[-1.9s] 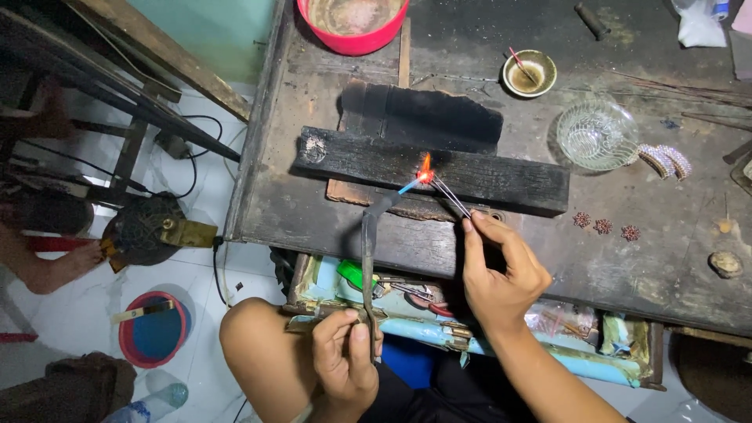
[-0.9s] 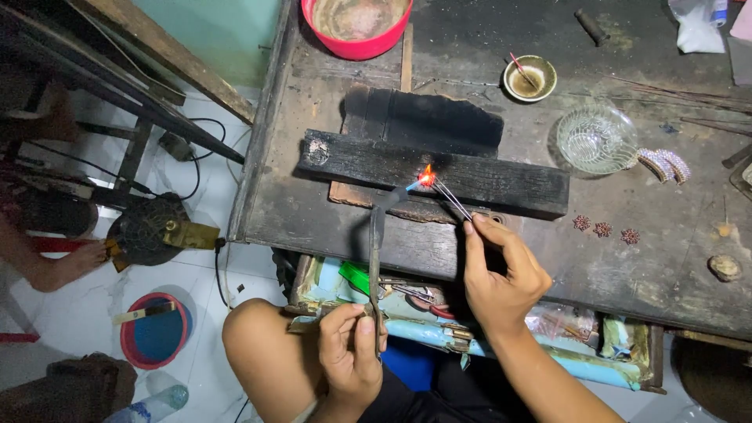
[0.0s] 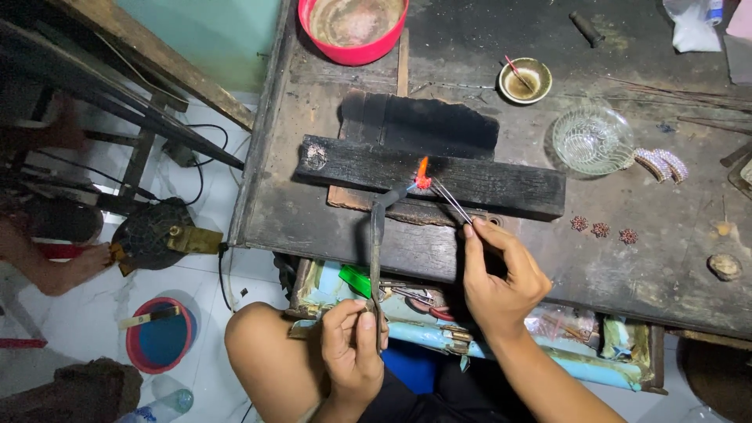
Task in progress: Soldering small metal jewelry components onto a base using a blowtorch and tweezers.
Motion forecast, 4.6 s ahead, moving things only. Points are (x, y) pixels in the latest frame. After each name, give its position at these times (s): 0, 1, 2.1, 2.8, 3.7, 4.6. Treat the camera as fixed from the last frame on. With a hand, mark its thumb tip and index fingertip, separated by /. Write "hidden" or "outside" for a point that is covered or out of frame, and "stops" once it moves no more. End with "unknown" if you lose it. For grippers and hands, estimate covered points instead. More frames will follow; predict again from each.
metal blowtorch: (375, 261) (335, 312) hidden hidden hidden hidden
metal tweezers: (456, 206) (470, 226) (474, 247) (398, 306) (386, 169) (392, 170)
left hand: (367, 318)/(365, 307) (333, 350)/(329, 333) (255, 148)/(250, 142) (415, 316)/(424, 331) (363, 165)/(373, 163) (370, 166)/(378, 166)
right hand: (472, 226)/(477, 224) (474, 239)/(480, 246) (476, 256)/(481, 265) (417, 340)/(420, 343) (651, 319)/(655, 318) (651, 320)/(656, 320)

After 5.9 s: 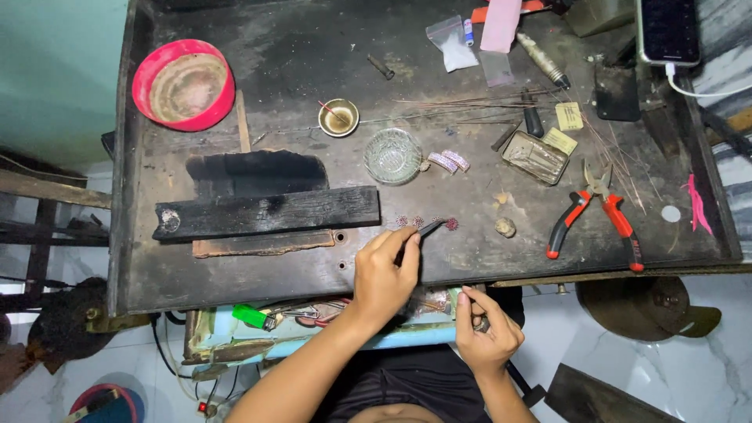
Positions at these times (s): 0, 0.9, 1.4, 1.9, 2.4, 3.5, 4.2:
metal tweezers: (428, 230) (435, 245) (428, 247) (292, 263) (298, 233) (254, 174) (241, 146)
long black charcoal block: (268, 215) (268, 215) (268, 215) (268, 215) (264, 201) (234, 141) (237, 114)
soot-blackened clay tile: (260, 187) (260, 187) (260, 187) (260, 187) (251, 175) (218, 118) (221, 89)
flat wooden stick: (242, 121) (242, 121) (242, 121) (242, 121) (245, 114) (303, 96) (304, 75)
red plastic bowl: (184, 86) (184, 86) (184, 86) (184, 86) (184, 86) (178, 56) (187, 28)
left hand: (414, 238)/(417, 230) (426, 257)/(424, 254) (409, 261)/(411, 254) (259, 280)/(259, 280) (253, 247)/(247, 257) (204, 183)/(199, 193) (201, 155)/(194, 162)
right hand: (465, 294)/(467, 289) (466, 292)/(466, 289) (465, 294)/(465, 291) (373, 316)/(372, 312) (322, 268)/(320, 257) (310, 327)/(309, 311) (365, 358)/(361, 328)

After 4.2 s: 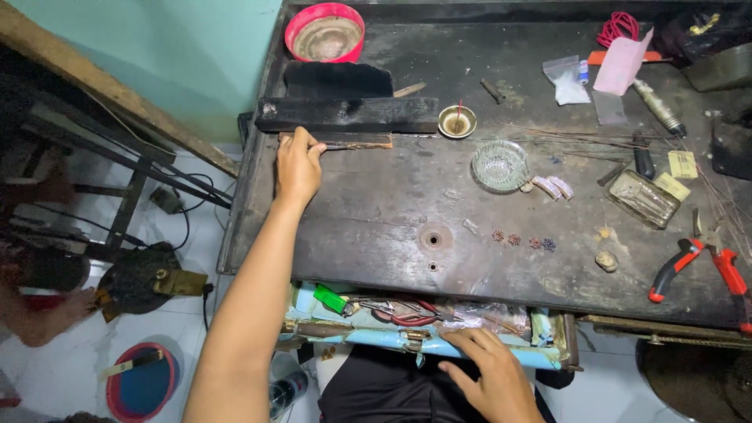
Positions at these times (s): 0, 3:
metal tweezers: (333, 146) (272, 199)
left hand: (318, 144)/(312, 149) (258, 346)/(278, 349)
right hand: (441, 362)/(439, 332) (569, 337)/(547, 341)

